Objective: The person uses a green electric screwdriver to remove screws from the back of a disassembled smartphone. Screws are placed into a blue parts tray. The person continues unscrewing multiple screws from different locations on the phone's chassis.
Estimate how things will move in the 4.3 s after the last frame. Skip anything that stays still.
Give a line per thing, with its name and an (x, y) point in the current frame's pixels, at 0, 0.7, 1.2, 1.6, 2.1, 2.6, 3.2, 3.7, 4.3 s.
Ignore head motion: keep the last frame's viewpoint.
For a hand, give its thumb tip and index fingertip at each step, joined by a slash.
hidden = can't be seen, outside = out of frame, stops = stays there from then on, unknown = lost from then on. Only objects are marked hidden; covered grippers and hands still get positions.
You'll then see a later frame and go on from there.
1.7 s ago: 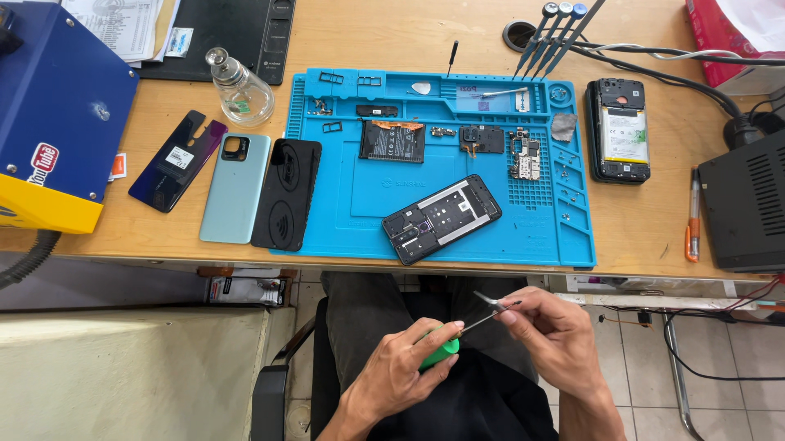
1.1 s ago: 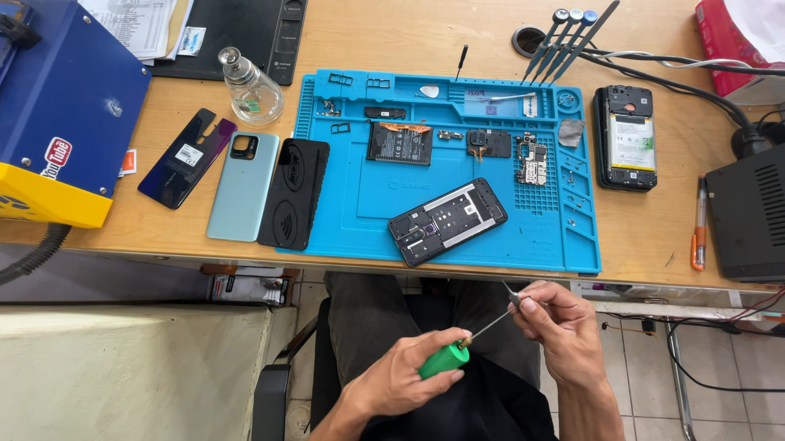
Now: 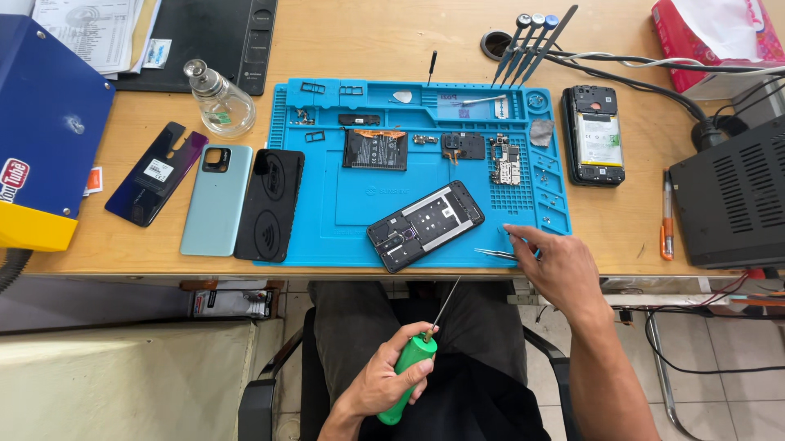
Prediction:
green electric screwdriver: (413, 365) (430, 354) (469, 331) (482, 345) (466, 344) (469, 343) (478, 339) (478, 330) (479, 327)
metal tweezers: (505, 255) (624, 225) (630, 239) stops
black smartphone chassis with silver strips: (426, 225) (426, 225) (426, 225) (426, 225) (425, 222) (427, 221) (443, 244) stops
left hand: (431, 364)/(439, 332) (428, 343)/(441, 304) (476, 352)/(449, 288) (454, 289)/(451, 245) (446, 262)/(461, 235) (448, 264)/(464, 235) (468, 266)/(463, 231) (468, 265)/(478, 227) (467, 264)/(479, 226)
right hand: (514, 242)/(507, 226) (624, 228)/(631, 218) (478, 353)/(461, 300) (482, 333)/(459, 306) (465, 327)/(444, 305) (467, 326)/(447, 305) (474, 316)/(456, 303) (474, 308)/(465, 313) (474, 305)/(464, 309)

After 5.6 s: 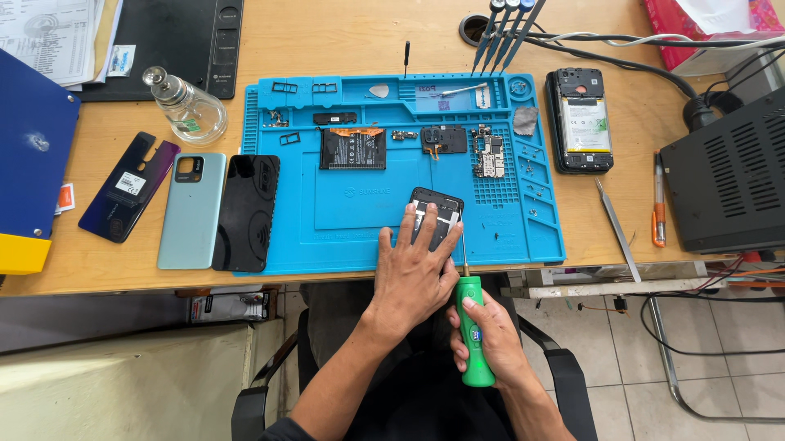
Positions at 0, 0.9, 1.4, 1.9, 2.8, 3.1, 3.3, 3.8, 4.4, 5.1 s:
green electric screwdriver: (472, 321) (473, 318) (476, 315) (488, 342) (498, 366) (498, 364) (497, 363) (498, 361) (498, 355) (496, 349)
black smartphone chassis with silver strips: (427, 240) (427, 241) (426, 241) (405, 242) stops
left hand: (451, 263)/(461, 222) (453, 260)/(462, 220) (461, 258)/(461, 219) (414, 275)/(450, 253) (438, 287)/(466, 255) stops
right hand: (462, 300)/(454, 302) (465, 297)/(457, 300) (467, 293)/(455, 287) (477, 322)/(456, 306) (487, 347)/(465, 331) (485, 344)/(464, 329) (485, 342)/(463, 326) (485, 339)/(463, 325) (484, 335)/(462, 321) (481, 330)/(461, 316)

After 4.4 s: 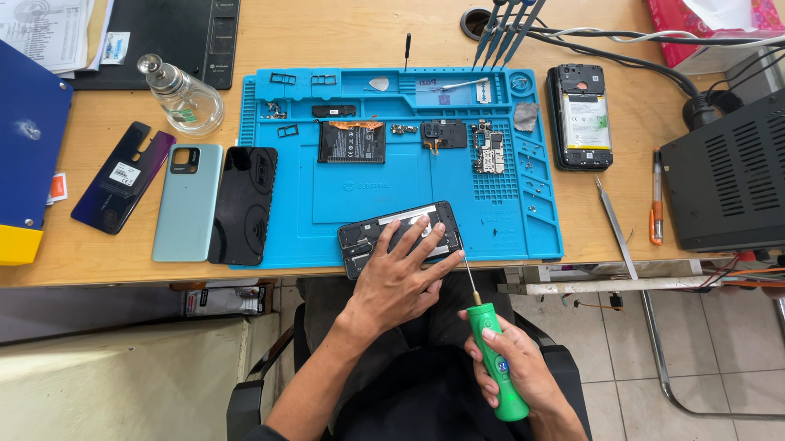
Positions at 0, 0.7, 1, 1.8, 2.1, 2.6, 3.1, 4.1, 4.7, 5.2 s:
green electric screwdriver: (494, 350) (493, 345) (494, 342) (490, 340) (487, 337) (484, 336) (483, 337) (483, 344) (481, 353) (483, 351)
right hand: (481, 331)/(459, 316) (479, 325)/(458, 311) (480, 324)/(459, 310) (478, 320)/(456, 306) (476, 315)/(454, 302) (475, 314)/(451, 301) (473, 316)/(450, 303) (474, 322)/(452, 307) (472, 332)/(450, 315) (476, 330)/(452, 313)

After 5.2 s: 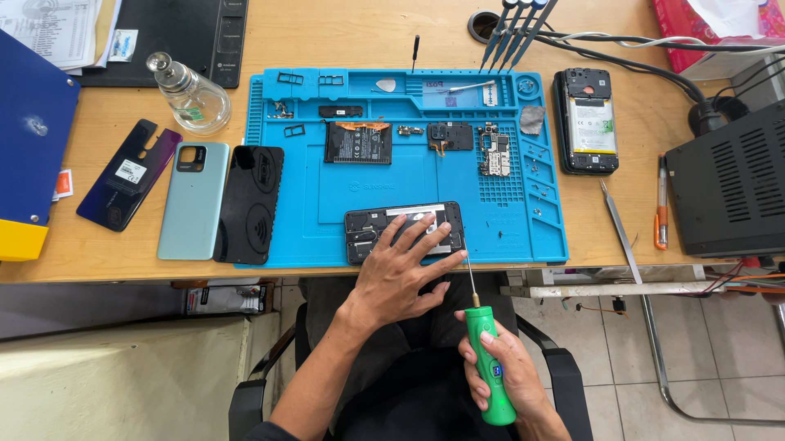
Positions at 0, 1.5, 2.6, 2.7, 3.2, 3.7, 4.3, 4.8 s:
green electric screwdriver: (487, 354) (537, 372) (543, 365) (543, 366) (542, 364) (543, 363) (539, 359) (526, 354)
left hand: (447, 283)/(467, 254) (484, 232)/(478, 237) (490, 246)/(491, 238) (492, 246)/(490, 244) (493, 238)/(500, 231) (485, 239)/(488, 244) (492, 238)/(482, 236) (275, 94)/(270, 98)
right hand: (480, 333)/(456, 315) (527, 362)/(505, 334) (532, 353)/(513, 326) (533, 353)/(512, 327) (533, 352)/(513, 326) (533, 351)/(513, 325) (530, 347)/(509, 321) (516, 342)/(497, 316)

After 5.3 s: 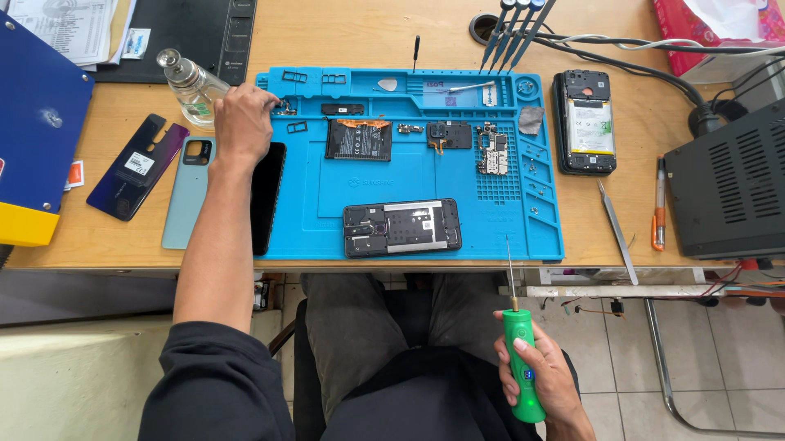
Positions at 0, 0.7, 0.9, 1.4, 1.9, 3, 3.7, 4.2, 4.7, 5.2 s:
green electric screwdriver: (522, 354) (515, 367) (517, 366) (506, 350) (502, 337) (505, 363) (506, 353) (490, 360) stops
left hand: (270, 101)/(278, 101) (456, 231)/(458, 206) (456, 255)/(462, 218) (456, 251)/(455, 214) (455, 253)/(452, 208) (416, 212)/(419, 209) (285, 106)/(280, 105) (411, 215)/(406, 179) (471, 307)/(456, 247) (472, 306)/(460, 249)
right hand: (513, 340)/(495, 315) (502, 349)/(478, 333) (506, 342)/(477, 328) (492, 329)/(469, 317) (490, 315)/(466, 305) (492, 352)/(460, 332) (496, 334)/(470, 319) (483, 344)/(456, 326) (482, 340)/(457, 326) (481, 335)/(455, 322)

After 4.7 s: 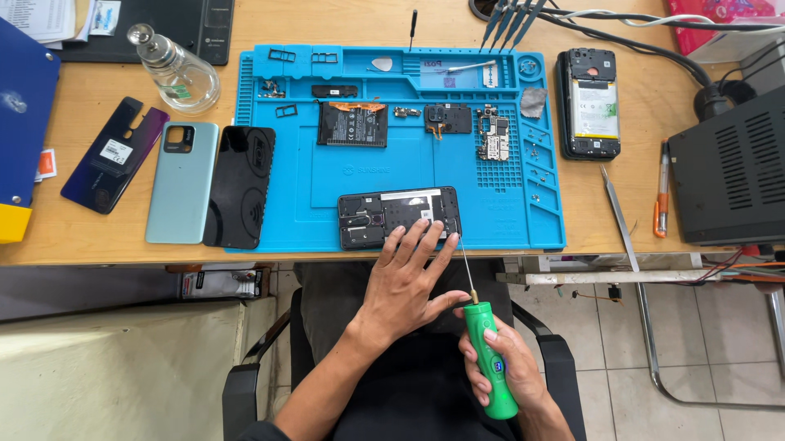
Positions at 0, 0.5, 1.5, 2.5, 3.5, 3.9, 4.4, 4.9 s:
green electric screwdriver: (487, 349) (486, 347) (486, 337) (482, 330) (480, 322) (480, 319) (480, 315) (481, 311)
left hand: (472, 298)/(456, 236) (473, 297)/(460, 238) (468, 284)/(460, 237) (464, 281)/(462, 237) (466, 286)/(460, 237) (465, 283)/(459, 236) (467, 280)/(460, 235) (468, 276)/(460, 230)
right hand: (482, 330)/(457, 315) (481, 325)/(454, 312) (482, 314)/(453, 303) (479, 306)/(459, 302) (476, 299)/(457, 297) (476, 295)/(457, 295) (476, 291)/(450, 285) (479, 288)/(459, 291)

